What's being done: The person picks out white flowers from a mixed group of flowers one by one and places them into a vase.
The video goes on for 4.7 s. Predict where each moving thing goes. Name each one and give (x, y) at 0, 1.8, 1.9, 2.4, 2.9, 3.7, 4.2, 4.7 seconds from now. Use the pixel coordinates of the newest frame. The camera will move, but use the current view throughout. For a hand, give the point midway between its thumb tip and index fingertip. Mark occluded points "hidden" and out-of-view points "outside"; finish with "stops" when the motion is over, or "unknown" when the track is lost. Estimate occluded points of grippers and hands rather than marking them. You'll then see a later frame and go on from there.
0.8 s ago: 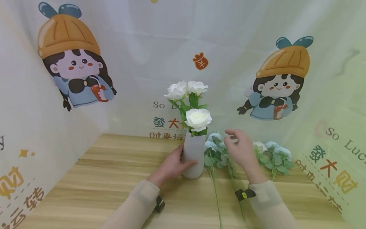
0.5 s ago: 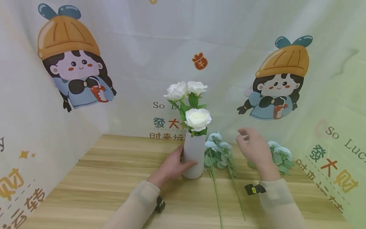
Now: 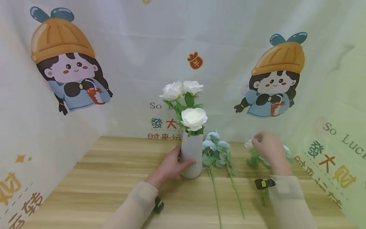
white rose with leafy stem: (254, 158) (248, 146) (247, 144) (247, 127) (247, 119) (244, 112) (242, 109) (250, 101)
right hand: (246, 137) (243, 155) (242, 155) (240, 144) (238, 135) (235, 130) (233, 126) (233, 119)

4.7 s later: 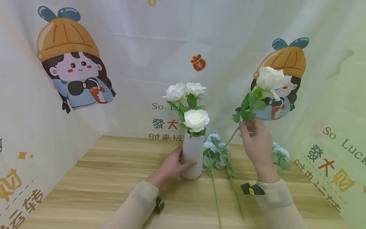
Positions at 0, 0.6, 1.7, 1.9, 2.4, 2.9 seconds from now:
white rose with leafy stem: (253, 104) (261, 84) (209, 103) (204, 101) (197, 108) (197, 108)
right hand: (235, 121) (232, 104) (200, 125) (200, 126) (200, 123) (198, 127)

